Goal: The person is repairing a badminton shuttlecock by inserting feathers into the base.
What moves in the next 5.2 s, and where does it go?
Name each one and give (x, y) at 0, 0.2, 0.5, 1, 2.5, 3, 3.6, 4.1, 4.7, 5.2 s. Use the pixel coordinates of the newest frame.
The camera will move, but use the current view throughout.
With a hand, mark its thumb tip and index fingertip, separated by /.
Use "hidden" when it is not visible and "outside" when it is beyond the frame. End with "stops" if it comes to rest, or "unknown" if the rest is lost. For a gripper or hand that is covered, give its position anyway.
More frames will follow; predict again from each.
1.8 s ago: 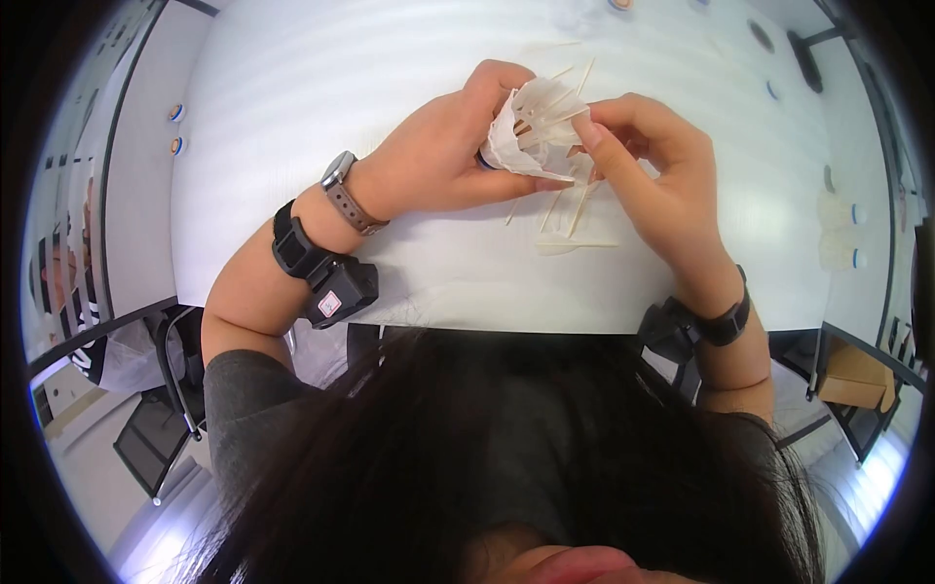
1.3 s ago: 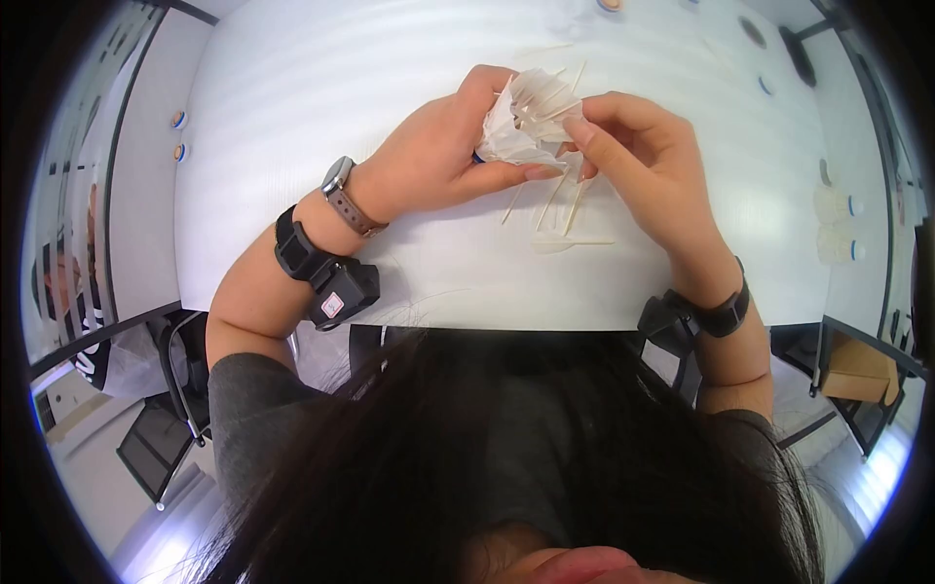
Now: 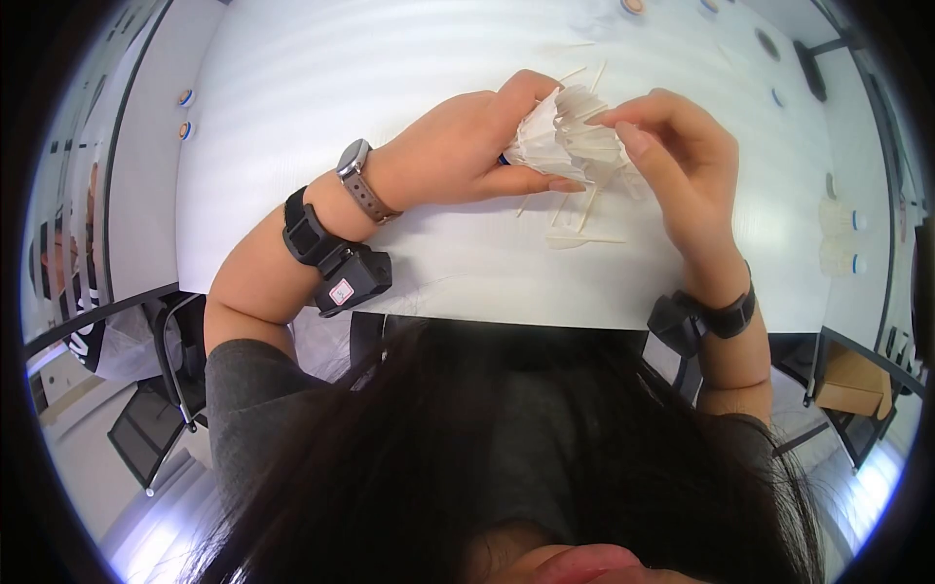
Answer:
white feather shuttlecock: (561, 136) (570, 135) (563, 125) (560, 115) (565, 136) (563, 129) stops
left hand: (560, 189)/(561, 97) (556, 188)/(559, 93) (550, 181)/(549, 84) (554, 173)/(544, 76) (561, 191)/(562, 95) (551, 176)/(558, 86) (562, 166)/(553, 84) stops
right hand: (623, 133)/(608, 125) (640, 121)/(621, 110) (635, 101)/(605, 107) (633, 105)/(595, 112) (662, 113)/(615, 116) (612, 113)/(611, 115) (609, 124)/(607, 121) (603, 125)/(602, 120) (602, 127)/(598, 116) (605, 125)/(599, 112)

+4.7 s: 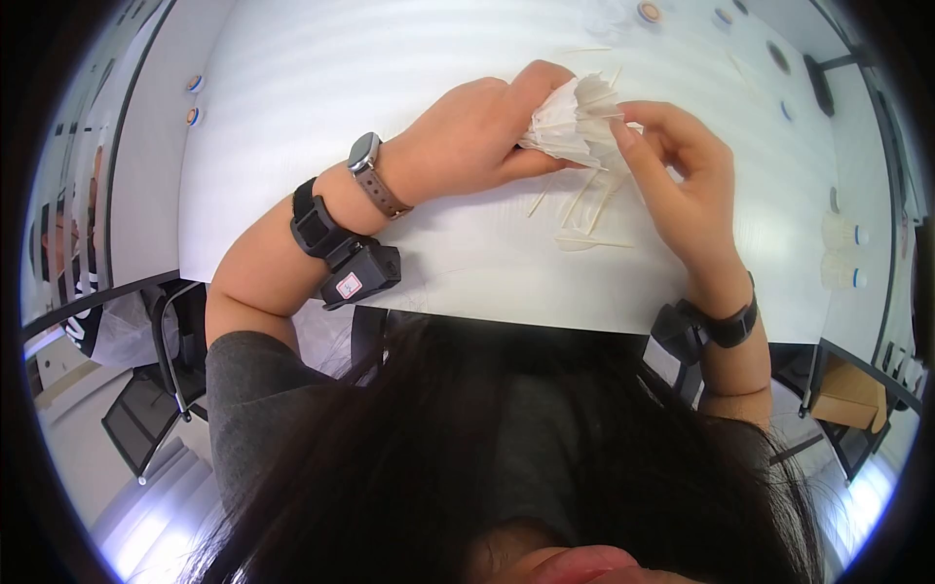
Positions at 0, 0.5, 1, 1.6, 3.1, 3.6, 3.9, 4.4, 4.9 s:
white feather shuttlecock: (574, 121) (577, 127) (570, 108) (571, 112) (569, 95) (569, 97) (571, 101) (572, 103) (574, 122)
left hand: (571, 164)/(568, 86) (573, 164)/(572, 90) (562, 151)/(559, 68) (562, 146)/(563, 72) (564, 147)/(551, 57) (569, 145)/(555, 60) (562, 148)/(555, 61) (570, 146)/(560, 64) (572, 162)/(570, 82)
right hand: (618, 132)/(614, 120) (621, 130)/(615, 117) (622, 125)/(615, 115) (618, 129)/(616, 118) (651, 123)/(599, 103) (676, 132)/(607, 97) (637, 142)/(611, 101) (660, 140)/(652, 86) (611, 127)/(619, 127)

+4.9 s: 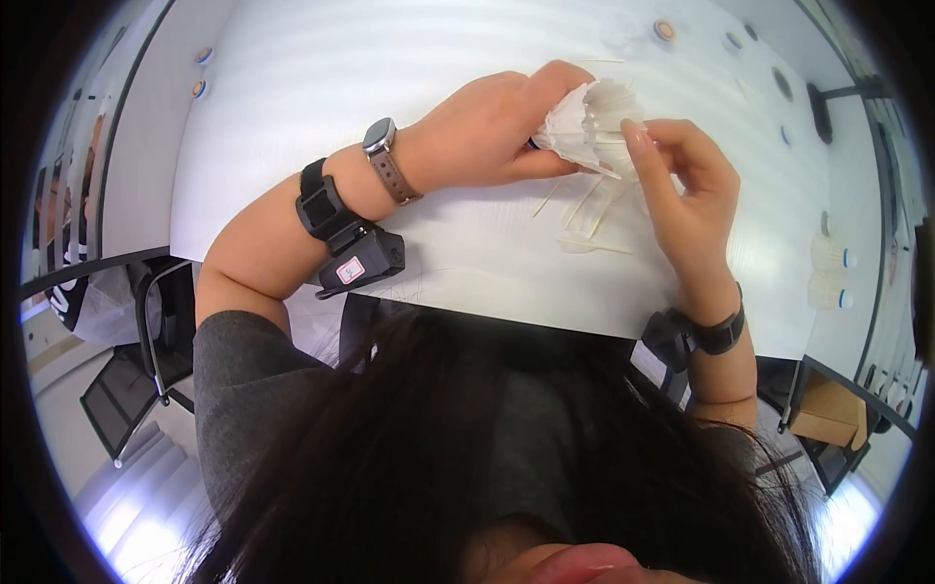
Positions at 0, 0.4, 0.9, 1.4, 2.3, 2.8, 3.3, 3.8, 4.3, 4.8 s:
white feather shuttlecock: (589, 128) (587, 118) (582, 111) (523, 67) (491, 11) (561, 72) (550, 85) (556, 92) (550, 90) (572, 78)
white feather: hidden hidden hidden hidden hidden (633, 138) (634, 120) (641, 120) (640, 113) (663, 119)
left hand: (583, 167)/(589, 90) (591, 171)/(591, 98) (581, 178)/(594, 105) (566, 144)/(556, 80) (538, 29)/(542, 31) (575, 121)/(579, 78) (569, 119)/(568, 98) (578, 129)/(570, 107) (578, 122)/(563, 110) (583, 135)/(583, 48)
right hand: (625, 136)/(631, 137) (639, 145)/(643, 127) (621, 181)/(632, 84) (626, 161)/(616, 106) (589, 164)/(593, 120) (672, 127)/(619, 118) (670, 117)/(619, 113) (638, 131)/(628, 137) (663, 117)/(645, 121) (664, 120)/(667, 124)

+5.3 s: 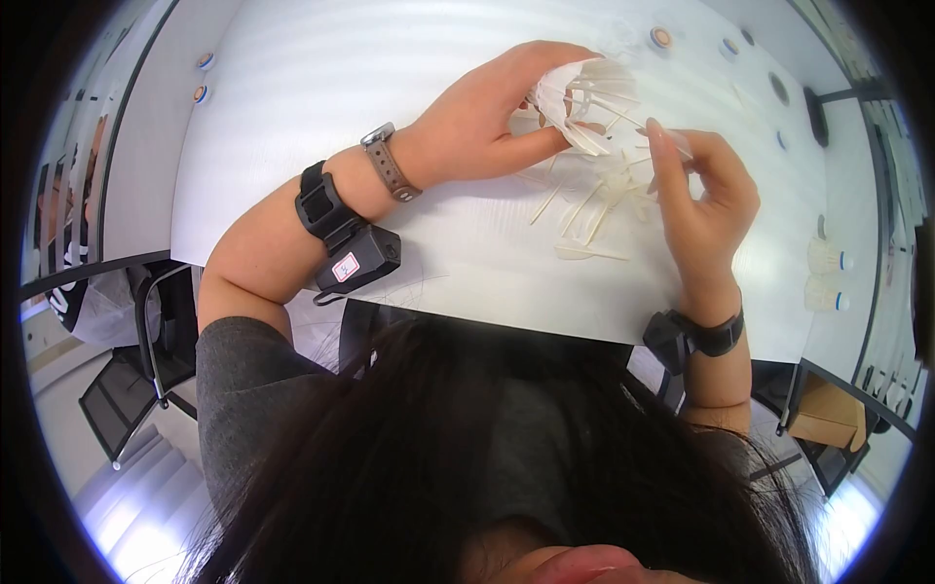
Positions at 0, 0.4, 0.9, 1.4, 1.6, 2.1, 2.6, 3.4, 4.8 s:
white feather shuttlecock: (581, 104) (580, 106) (580, 89) (581, 110) (580, 110) (580, 131) (582, 119) (582, 140) (590, 161)
white feather: (647, 130) (643, 129) (626, 128) (630, 129) (625, 135) (630, 142) (626, 137) (623, 152) hidden
left hand: (569, 136)/(594, 63) (573, 138)/(596, 68) (564, 131)/(581, 62) (562, 135)/(592, 67) (562, 139)/(591, 76) (570, 146)/(605, 92) (566, 160)/(595, 93) (560, 165)/(595, 97) (569, 174)/(611, 117)
right hand: (646, 136)/(654, 142) (641, 135)/(648, 140) (634, 148)/(638, 136) (642, 143)/(646, 135) (636, 153)/(642, 146) (638, 157)/(646, 151) (635, 149)/(642, 162) (638, 167)/(642, 174) (601, 165)/(603, 172)

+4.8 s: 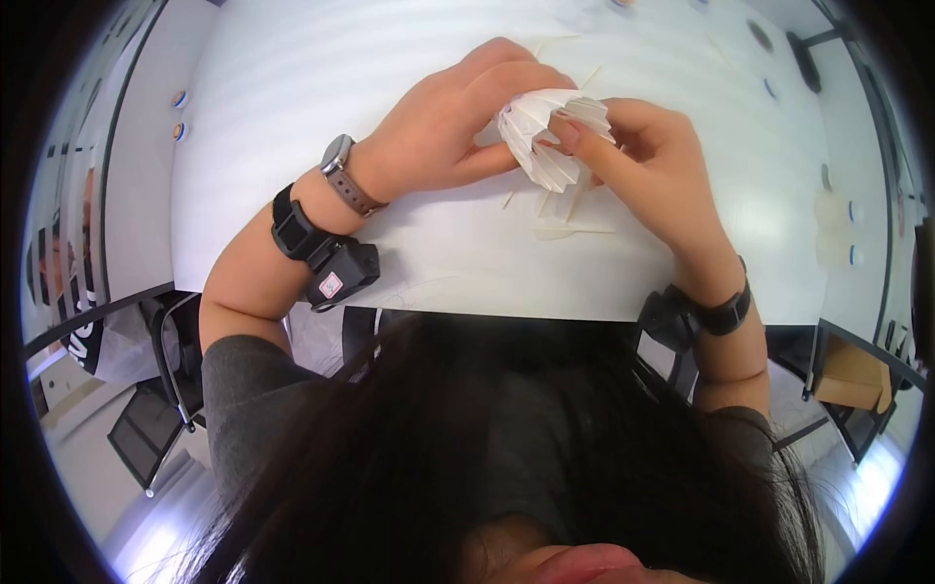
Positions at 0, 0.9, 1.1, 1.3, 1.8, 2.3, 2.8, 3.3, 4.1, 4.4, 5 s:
white feather shuttlecock: (549, 134) (545, 134) (551, 124) (547, 107) (506, 31) (466, 11) (507, 67) (510, 86) (515, 101) (515, 106) (522, 116)
left hand: (533, 152)/(562, 85) (536, 152)/(563, 92) (536, 146)/(560, 84) (532, 146)/(547, 71) (525, 92)/(496, 23) (488, 44)/(469, 9) (509, 107)/(517, 72) (505, 107)/(517, 74) (499, 118)/(513, 81) (503, 125)/(516, 87) (509, 137)/(530, 96)
right hand: (558, 137)/(567, 145) (550, 125)/(556, 151) (551, 122)/(557, 148) (571, 107)/(569, 129) (590, 116)/(600, 123) (556, 199)/(549, 150) (572, 156)/(556, 101) (614, 96)/(578, 61) (638, 66)/(622, 43) (598, 95)/(585, 87) (596, 104)/(586, 90)

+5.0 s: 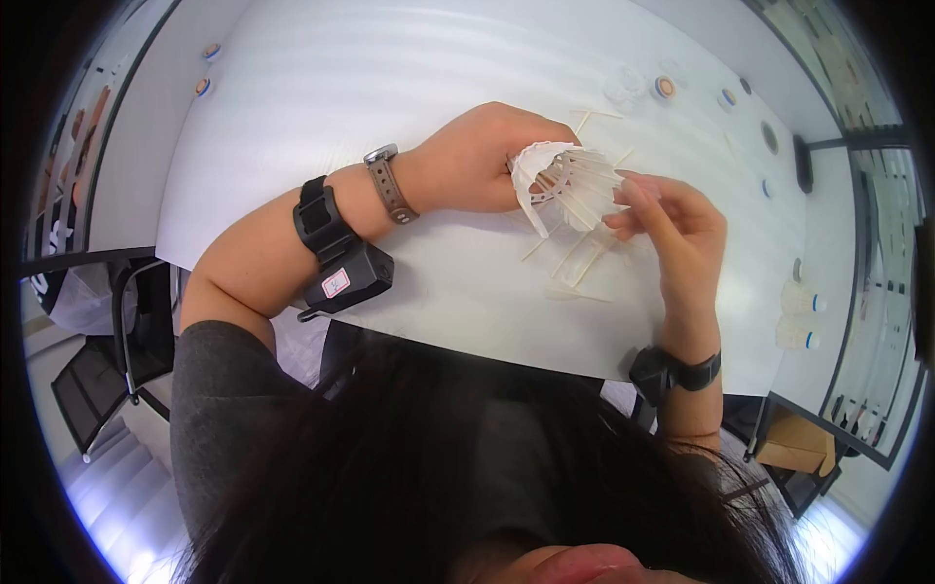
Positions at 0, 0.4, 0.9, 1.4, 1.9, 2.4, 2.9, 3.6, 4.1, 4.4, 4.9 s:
white feather shuttlecock: (562, 184) (559, 191) (586, 150) (587, 166) (585, 174) (576, 183) stops
white feather: (625, 184) (627, 194) (658, 201) (624, 189) (619, 196) (628, 198) hidden hidden hidden hidden hidden
left hand: (545, 200)/(574, 168) (550, 204)/(573, 171) (569, 181)/(600, 120) (565, 179)/(609, 133) (564, 186)/(603, 137) (555, 198)/(599, 144) (547, 206)/(595, 146) (548, 197)/(591, 149) (548, 200)/(591, 148) (563, 205)/(597, 153) (563, 198)/(598, 154)
right hand: (632, 192)/(624, 176) (612, 198)/(607, 183) (648, 200)/(655, 185) (625, 204)/(634, 187) (624, 209)/(629, 199) (611, 200)/(607, 211) (607, 209)/(603, 209) (615, 216)/(608, 211) (617, 218)/(609, 210) (614, 211)/(602, 209) (612, 205)/(595, 209)

